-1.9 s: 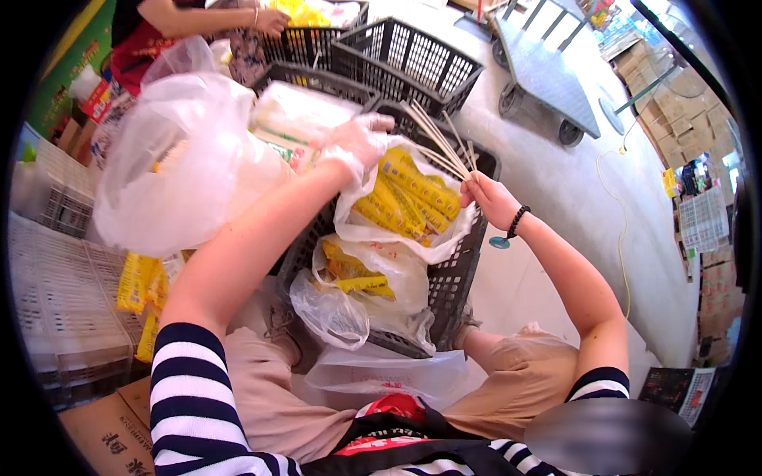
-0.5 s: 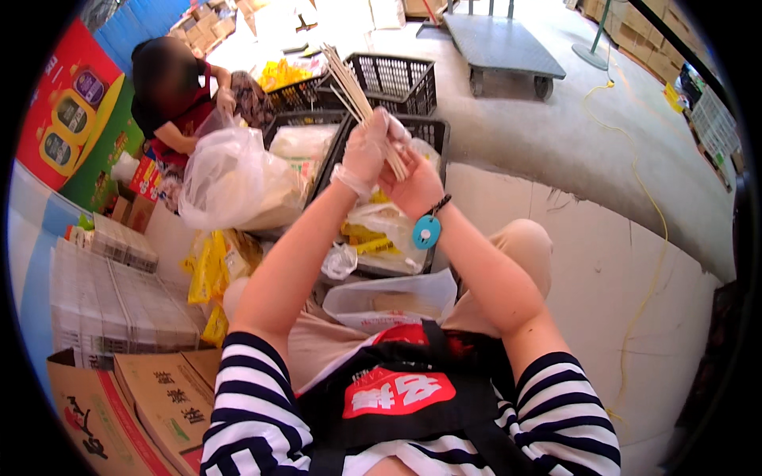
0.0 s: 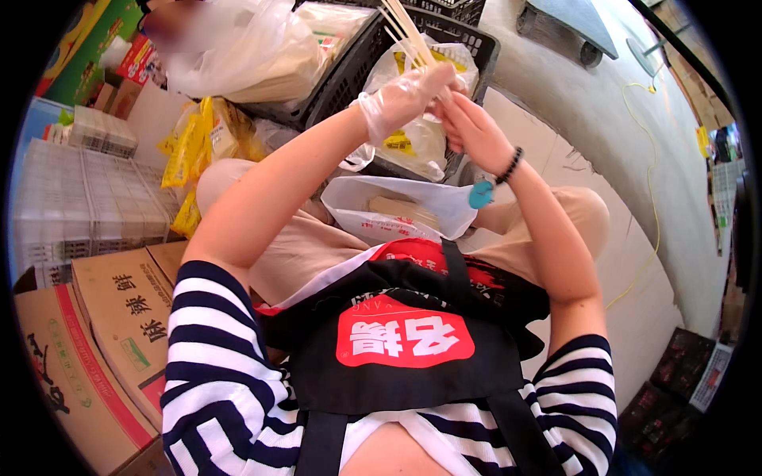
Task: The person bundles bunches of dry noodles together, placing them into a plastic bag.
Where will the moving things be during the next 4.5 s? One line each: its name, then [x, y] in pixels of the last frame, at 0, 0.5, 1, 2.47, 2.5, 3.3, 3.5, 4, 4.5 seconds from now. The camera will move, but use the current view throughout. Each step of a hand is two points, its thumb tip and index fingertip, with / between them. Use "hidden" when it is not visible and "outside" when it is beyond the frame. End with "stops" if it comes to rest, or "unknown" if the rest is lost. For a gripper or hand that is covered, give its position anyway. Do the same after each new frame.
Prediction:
small bunch of dry noodles: [419, 54] [414, 214] [409, 220] hidden hidden hidden hidden hidden hidden
left hand: [445, 74]/[455, 90] [346, 245]/[345, 242] [356, 257]/[354, 256] [414, 166]/[426, 139] [412, 170]/[426, 143] [404, 196]/[413, 184] [407, 194]/[414, 183] [406, 198]/[412, 191] [393, 193]/[405, 184]
right hand: [450, 106]/[441, 119] [459, 229]/[461, 225] [430, 241]/[435, 230] [376, 141]/[361, 108] [377, 143]/[361, 109] [390, 193]/[382, 141] [393, 191]/[385, 142] [397, 189]/[393, 142] [382, 185]/[384, 146]

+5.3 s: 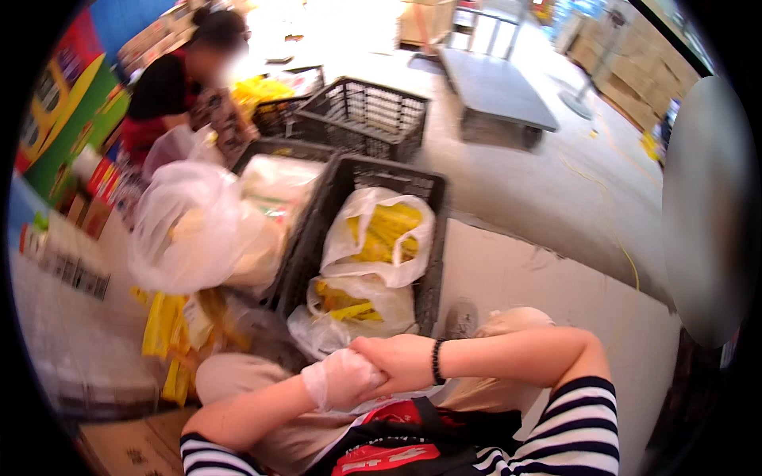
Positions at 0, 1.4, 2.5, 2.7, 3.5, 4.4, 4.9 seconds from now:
yellow noodle packet: [395, 224] [395, 224] [395, 224] [395, 224] [389, 226] [335, 280] [306, 273]
left hand: [379, 391]/[385, 381] [387, 392]/[397, 379] [376, 359]/[384, 344] [379, 356]/[384, 342] [367, 343]/[364, 337] [368, 265]/[372, 238] [333, 262]/[318, 239]
right hand: [370, 396]/[362, 352] [376, 397]/[369, 353] [379, 295]/[378, 277] [400, 234]/[407, 224] [410, 241]/[413, 217] [402, 304]/[393, 263] [352, 261]/[366, 231]

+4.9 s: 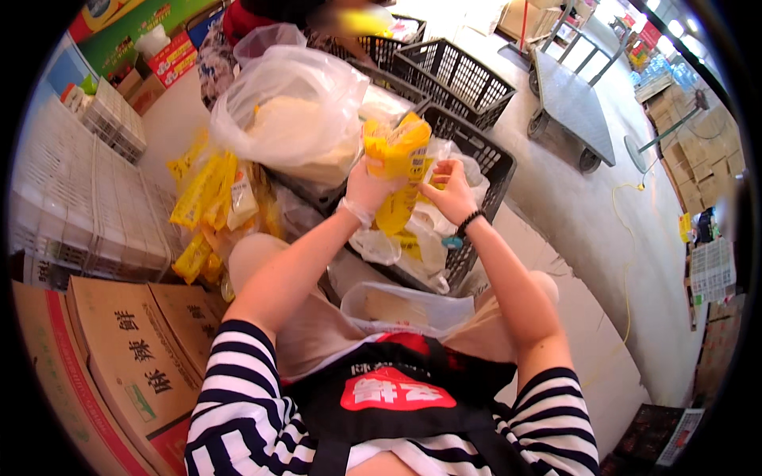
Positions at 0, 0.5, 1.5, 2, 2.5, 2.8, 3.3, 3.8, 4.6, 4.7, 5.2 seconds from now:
yellow noodle packet: [399, 173] [426, 171] [403, 205] [391, 201] [321, 205] [305, 211] [320, 205] [416, 154] [418, 195] [421, 196] [418, 203]
left hand: [405, 181]/[397, 158] [419, 188]/[410, 171] [403, 207]/[394, 196] [367, 226]/[358, 218] [311, 228]/[303, 221] [302, 228]/[295, 219] [322, 215]/[318, 214] [386, 193]/[382, 190] [376, 217]/[376, 218] stops
right hand: [419, 187]/[438, 167] [426, 169]/[417, 191] [415, 192]/[414, 210] [412, 173]/[410, 191] [319, 165]/[330, 180] [293, 172]/[303, 187] [316, 166]/[333, 182] [410, 141]/[425, 161] [395, 187]/[402, 195] [397, 188]/[403, 194] [400, 223]/[408, 224]

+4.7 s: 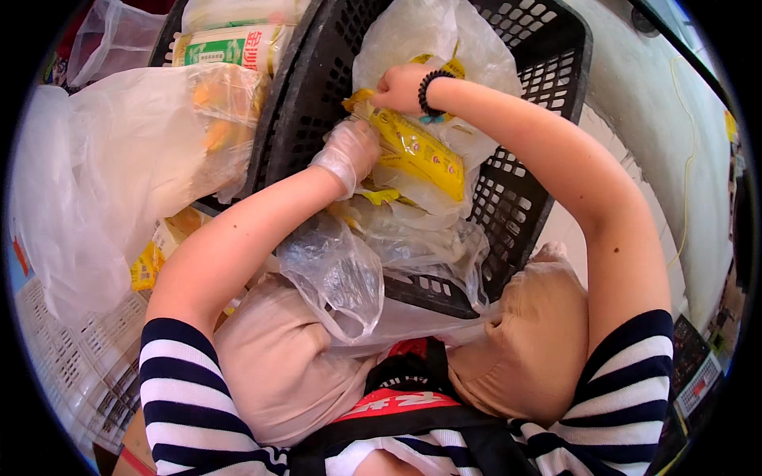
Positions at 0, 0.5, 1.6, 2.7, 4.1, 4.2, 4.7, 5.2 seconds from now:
yellow noodle packet: [411, 145] [406, 148] [407, 144] [404, 142] [403, 156] [404, 156] [408, 164] [410, 171]
thick bunch of dry noodles: hidden hidden [412, 127] [412, 127] [370, 124] [373, 123] [378, 125] [367, 122]
left hand: [357, 153]/[357, 152] [361, 154]/[358, 155] [398, 169]/[399, 160] [416, 190]/[416, 186] [375, 181]/[371, 179] stops
right hand: [368, 105]/[387, 103] [394, 153]/[410, 143] [415, 138]/[427, 129] [461, 144]/[456, 135] [387, 154]/[399, 117] [388, 152]/[399, 117] [392, 150]/[398, 129] [392, 152]/[392, 133]

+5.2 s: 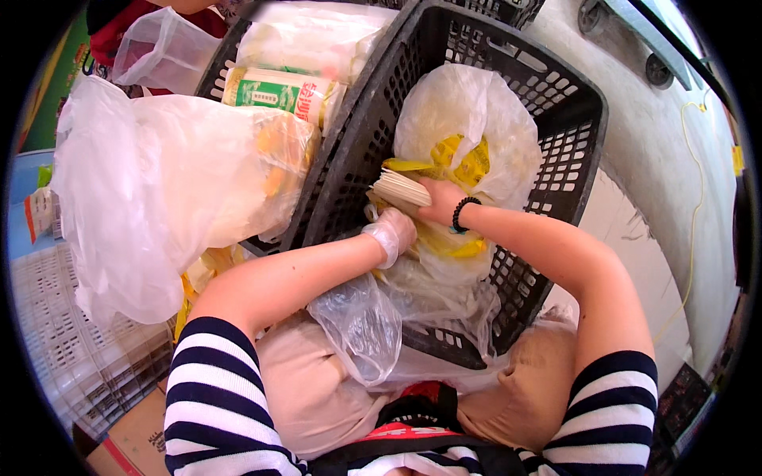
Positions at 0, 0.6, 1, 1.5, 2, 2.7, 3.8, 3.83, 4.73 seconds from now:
yellow noodle packet: [435, 230] [422, 276] stops
thick bunch of dry noodles: [417, 196] hidden hidden hidden hidden [186, 220] hidden hidden hidden
single dry noodle strand: hidden hidden hidden hidden hidden hidden [420, 277] [425, 276] [488, 321]
left hand: [397, 239]/[395, 236] [452, 196]/[471, 111] outside/[671, 369] [527, 204]/[480, 187] unknown
right hand: [420, 211]/[421, 192] [492, 181]/[472, 143] [457, 455]/[444, 397] [563, 234]/[392, 256] [473, 205]/[400, 184] [451, 193]/[425, 196] [452, 278]/[447, 270] [460, 273]/[455, 263] [479, 343]/[465, 341]

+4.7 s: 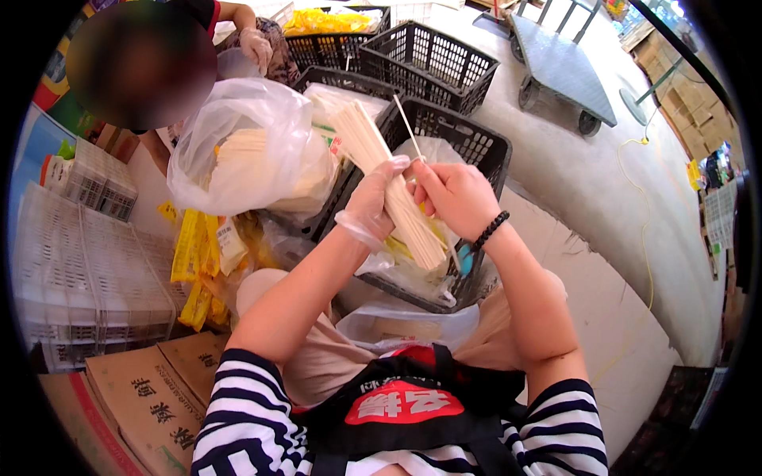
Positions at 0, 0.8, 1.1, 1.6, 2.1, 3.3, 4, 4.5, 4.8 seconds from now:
thick bunch of dry noodles: [391, 188] [407, 203] [411, 201] [396, 181] [396, 173] [395, 119] [392, 138] [400, 156] [399, 158]
left hand: [401, 159]/[413, 168] [423, 172]/[435, 176] [421, 172]/[430, 175] [411, 153]/[414, 154] [410, 144]/[415, 148] [432, 140]/[427, 129] [420, 150]/[421, 143] [414, 148]/[416, 139] [409, 141]/[417, 138]
right hand: [420, 168]/[422, 199] [426, 172]/[422, 163] [428, 168]/[425, 172] [425, 207]/[448, 203] [423, 205]/[445, 213] [419, 173]/[402, 161] [384, 215]/[385, 209] [386, 219]/[383, 213] [386, 222]/[383, 214]

